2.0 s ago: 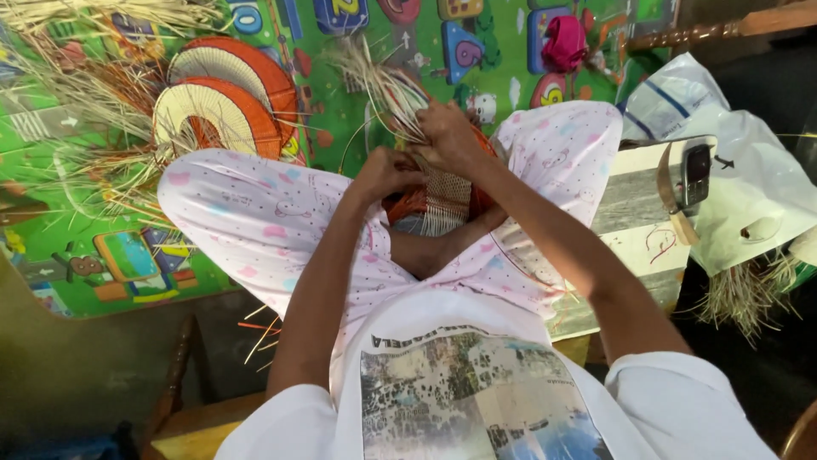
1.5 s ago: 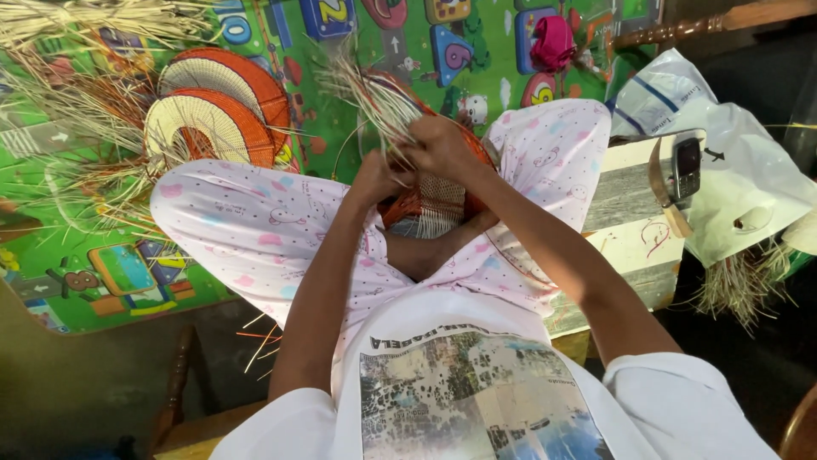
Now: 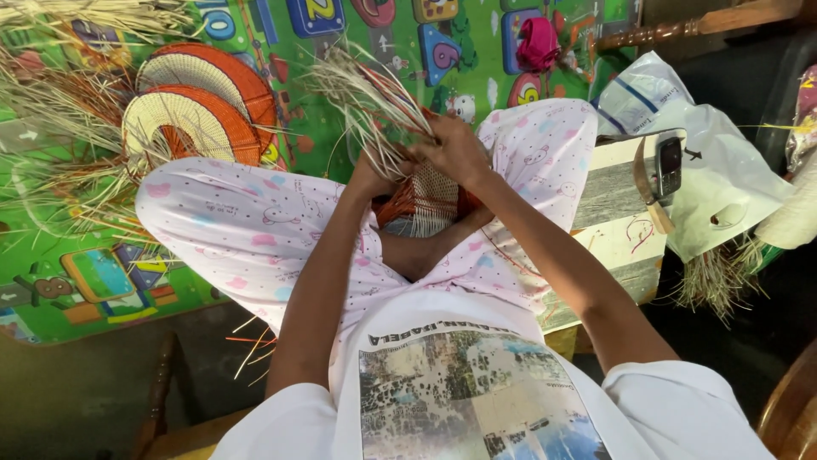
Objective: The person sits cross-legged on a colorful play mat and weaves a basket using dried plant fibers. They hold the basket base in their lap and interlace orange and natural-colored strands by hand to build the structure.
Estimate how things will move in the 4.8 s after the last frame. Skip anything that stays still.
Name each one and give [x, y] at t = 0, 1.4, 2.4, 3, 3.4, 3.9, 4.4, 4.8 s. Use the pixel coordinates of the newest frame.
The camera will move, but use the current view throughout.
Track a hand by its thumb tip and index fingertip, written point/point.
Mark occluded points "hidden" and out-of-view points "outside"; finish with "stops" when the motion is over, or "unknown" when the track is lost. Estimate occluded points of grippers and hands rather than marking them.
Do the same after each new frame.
left hand: [417, 165]/[415, 164] [427, 170]/[422, 159] [436, 162]/[430, 152] [431, 166]/[426, 154] [429, 182]/[424, 163] [437, 166]/[434, 163] [437, 164]/[433, 155] [440, 155]/[430, 147]
right hand: [409, 153]/[420, 148] [428, 163]/[438, 155] [423, 150]/[433, 136] [429, 141]/[434, 134] [437, 161]/[438, 147] [436, 148]/[442, 142] [436, 145]/[447, 136] [441, 155]/[454, 156]

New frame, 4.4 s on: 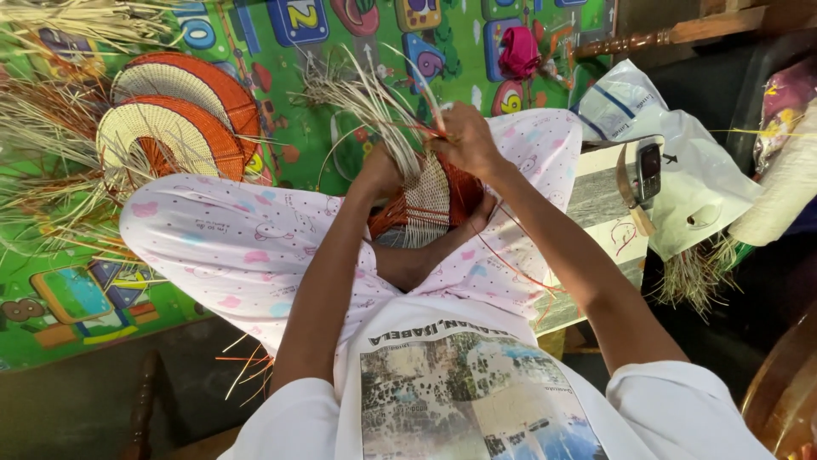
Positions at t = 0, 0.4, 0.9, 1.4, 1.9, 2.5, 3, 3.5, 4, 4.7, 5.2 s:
left hand: [422, 165]/[417, 155] [425, 155]/[414, 148] [433, 155]/[431, 144] [423, 158]/[414, 139] [426, 165]/[421, 147] [433, 145]/[426, 141] [432, 148]/[424, 144] [440, 156]/[431, 142] [401, 129]/[424, 136] [427, 145]/[424, 146] [412, 144]/[402, 145]
right hand: [420, 145]/[431, 136] [426, 155]/[439, 156] [421, 168]/[434, 159] [426, 159]/[429, 153] [423, 159]/[428, 149] [434, 155]/[434, 146] [431, 154]/[432, 145] [437, 144]/[434, 142] [439, 162]/[430, 157] [441, 146]/[435, 144] [438, 154]/[443, 157]

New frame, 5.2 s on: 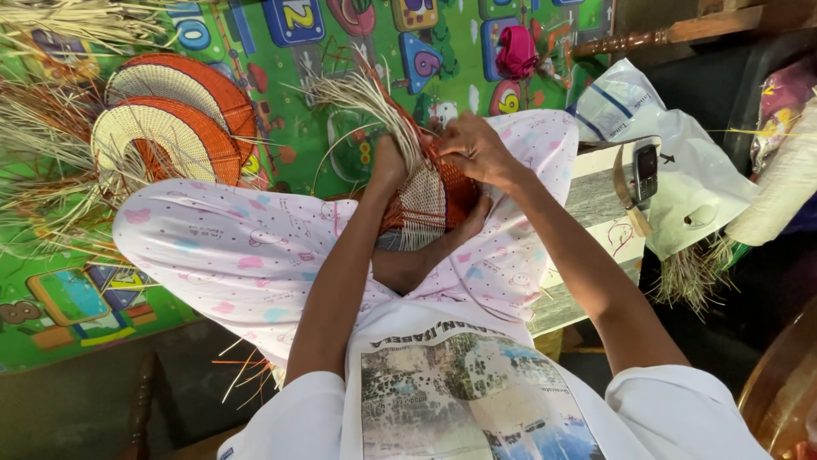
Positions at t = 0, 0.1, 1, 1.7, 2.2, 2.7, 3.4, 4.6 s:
partly woven orange and cream basket with loose fiber ends: [424, 195] [425, 197] [425, 200] [441, 200] [441, 199] [429, 194] [434, 201] [439, 197]
left hand: [411, 145]/[402, 146] [413, 146]/[404, 149] [346, 99]/[356, 104] [285, 53]/[298, 41] [305, 16]/outside [440, 150]/[438, 138] [448, 148]/[442, 156] [449, 135]/[446, 134]
right hand: [437, 155]/[442, 158] [444, 150]/[443, 150] [468, 182]/[447, 171] [569, 197]/[571, 206] [615, 277]/[645, 274] [443, 141]/[442, 141] unknown

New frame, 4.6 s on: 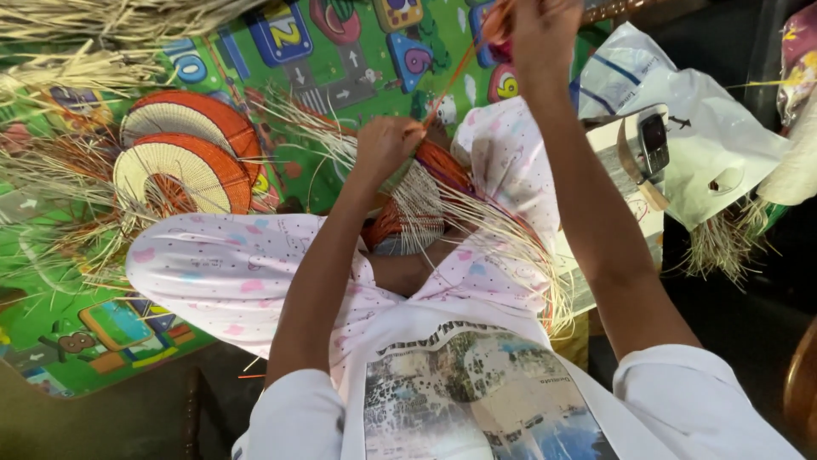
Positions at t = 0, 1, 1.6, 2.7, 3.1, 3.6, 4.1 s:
partly woven orange and cream basket with loose fiber ends: [417, 198] [413, 203] [405, 195] [399, 203] [401, 200] [385, 164] [379, 160]
left hand: [424, 135]/[421, 134] [414, 128]/[406, 130] [382, 214]/[379, 219] [370, 200]/[362, 205] [362, 225]/[366, 228] [259, 170]/[247, 179] [262, 346]/[246, 338]
right hand: [504, 24]/[481, 32] [427, 155]/[412, 148] [406, 148]/[403, 141] [368, 177]/[371, 176] [344, 160]/[343, 136] [349, 207]/[334, 198] [349, 206]/[332, 199]

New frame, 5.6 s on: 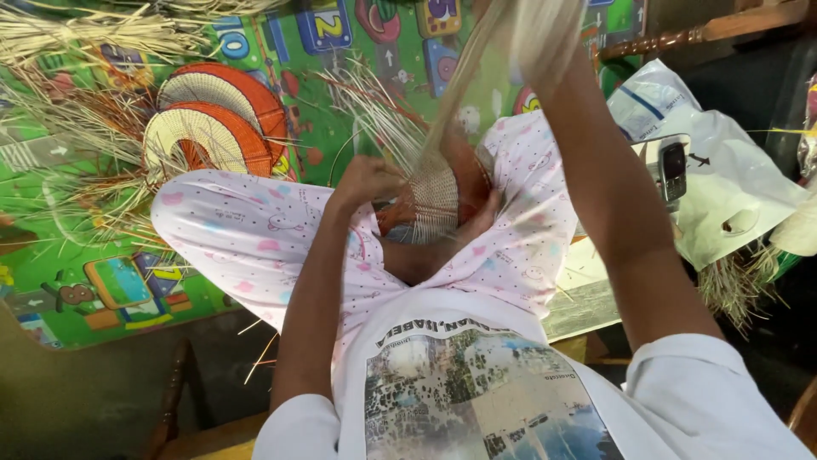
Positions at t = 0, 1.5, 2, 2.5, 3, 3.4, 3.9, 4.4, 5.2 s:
left hand: [407, 186]/[407, 176] [414, 177]/[410, 164] [413, 171]/[413, 167] [414, 164]/[413, 162] [413, 165]/[413, 164] [412, 163]/[413, 162] [411, 156]/[411, 157] [409, 151]/[409, 153] [405, 142]/[408, 145]
right hand: [421, 204]/[423, 185] [404, 157]/[422, 149] [403, 159]/[420, 150] [409, 161]/[424, 154] [407, 155]/[416, 151] [422, 156]/[432, 149] [408, 147]/[421, 140] [429, 153]/[438, 143] [428, 163]/[443, 159]

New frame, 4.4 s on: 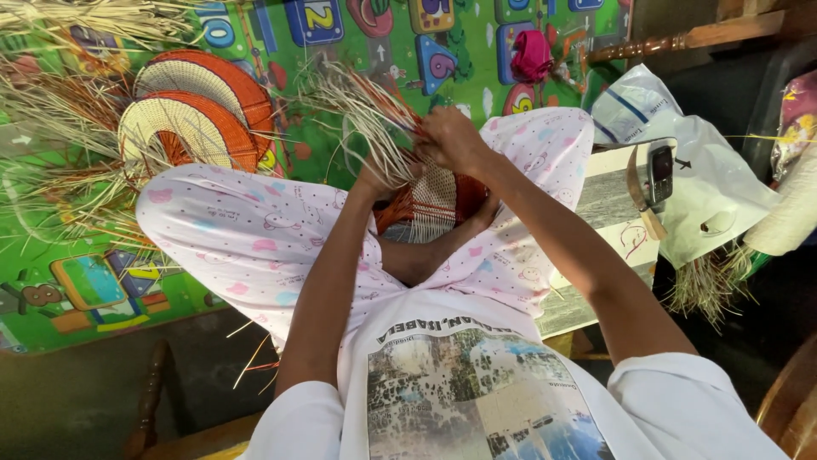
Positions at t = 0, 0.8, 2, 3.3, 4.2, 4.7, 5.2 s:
left hand: [401, 149]/[402, 151] [398, 140]/[400, 143] [394, 143]/[397, 149] [390, 138]/[395, 145] [387, 133]/[393, 140] stops
right hand: [422, 151]/[432, 141] [423, 162]/[438, 158] [409, 141]/[415, 132] [430, 154]/[432, 148] [429, 154]/[441, 144] [432, 165]/[443, 161] [432, 157]/[434, 149]

